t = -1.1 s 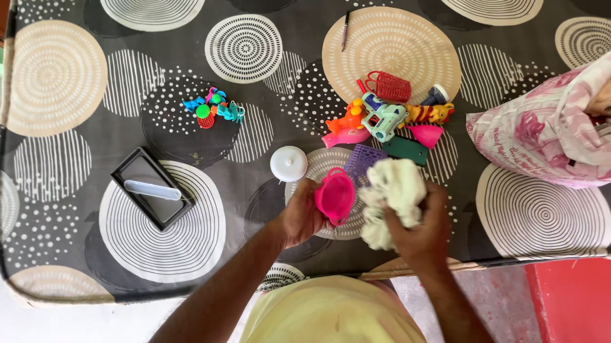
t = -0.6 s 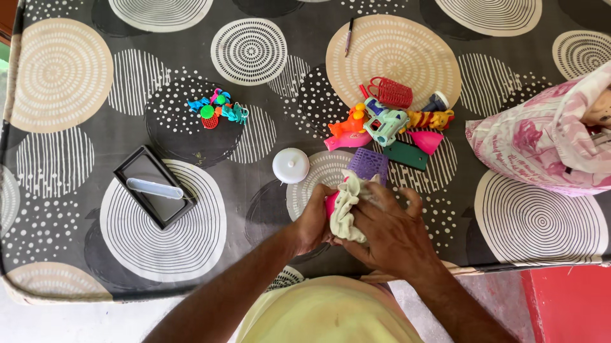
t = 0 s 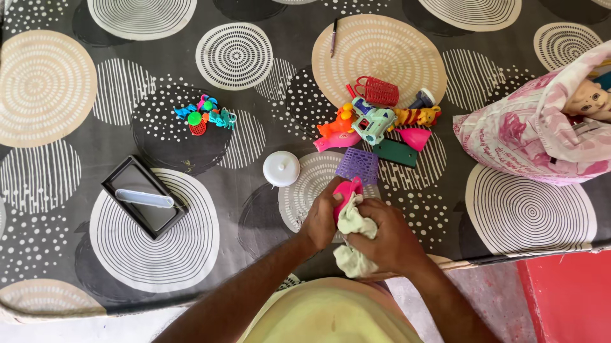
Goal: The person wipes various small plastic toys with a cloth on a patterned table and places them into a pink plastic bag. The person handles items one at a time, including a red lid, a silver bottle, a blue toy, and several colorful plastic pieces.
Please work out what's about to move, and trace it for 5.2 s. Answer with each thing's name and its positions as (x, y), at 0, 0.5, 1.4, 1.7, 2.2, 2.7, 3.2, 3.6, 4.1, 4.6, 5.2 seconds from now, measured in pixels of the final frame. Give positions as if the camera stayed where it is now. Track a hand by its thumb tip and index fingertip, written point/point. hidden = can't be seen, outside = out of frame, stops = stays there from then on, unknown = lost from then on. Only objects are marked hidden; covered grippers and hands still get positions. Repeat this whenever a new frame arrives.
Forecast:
pink toy pot: (346, 194) (331, 181) (337, 185) (340, 187) (355, 201) (364, 196) (358, 191) (358, 192) (358, 189) (350, 185) (325, 192)
white cloth: (355, 235) (417, 200) (343, 179) (393, 192) (387, 182) stops
left hand: (334, 192)/(354, 189) (310, 170)/(348, 172) (321, 154)/(327, 142) (317, 161)/(322, 151) (333, 175)/(339, 172) (361, 201)/(363, 165) (346, 181)/(368, 160) (341, 199)/(362, 167) (321, 178)/(375, 162) (321, 162)/(369, 153) (293, 169)/(287, 149)
right hand: (349, 237)/(347, 223) (442, 192)/(427, 167) (354, 229)/(338, 207) (408, 217)/(399, 185) (373, 228)/(370, 197) (366, 228)/(368, 201) (366, 224)/(366, 209) (368, 228)/(377, 204) (383, 221)/(398, 194) (377, 214)/(383, 197) (346, 212)/(344, 199)

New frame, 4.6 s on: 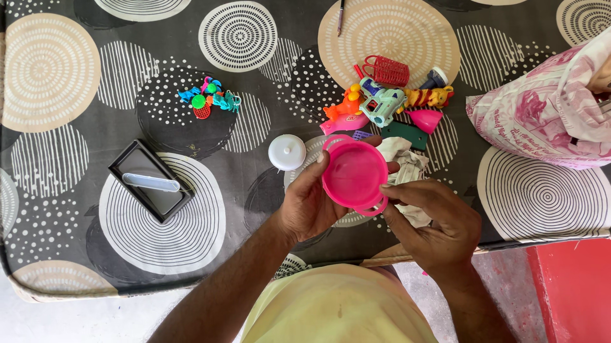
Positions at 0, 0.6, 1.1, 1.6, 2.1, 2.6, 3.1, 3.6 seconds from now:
pink toy pot: (354, 174) (329, 181) (315, 185) (315, 185) (315, 186) (316, 180) (324, 186) (325, 174)
white round toy lid: (286, 152) (286, 151) (284, 150) (317, 182) (317, 182) (314, 183) (319, 174) (332, 170)
left hand: (323, 150)/(376, 139) (296, 156)/(289, 135) (291, 171)/(273, 128) (320, 206)/(316, 159) (322, 207)/(317, 161) (320, 198)/(308, 151) (309, 179)/(323, 157) (328, 176)/(329, 154)
right hand: (384, 203)/(390, 186) (351, 200)/(350, 187) (346, 206)/(345, 181) (349, 207)/(346, 189) (345, 198)/(344, 183) (327, 190)/(329, 172) (341, 192)/(343, 170) (339, 187)/(339, 168)

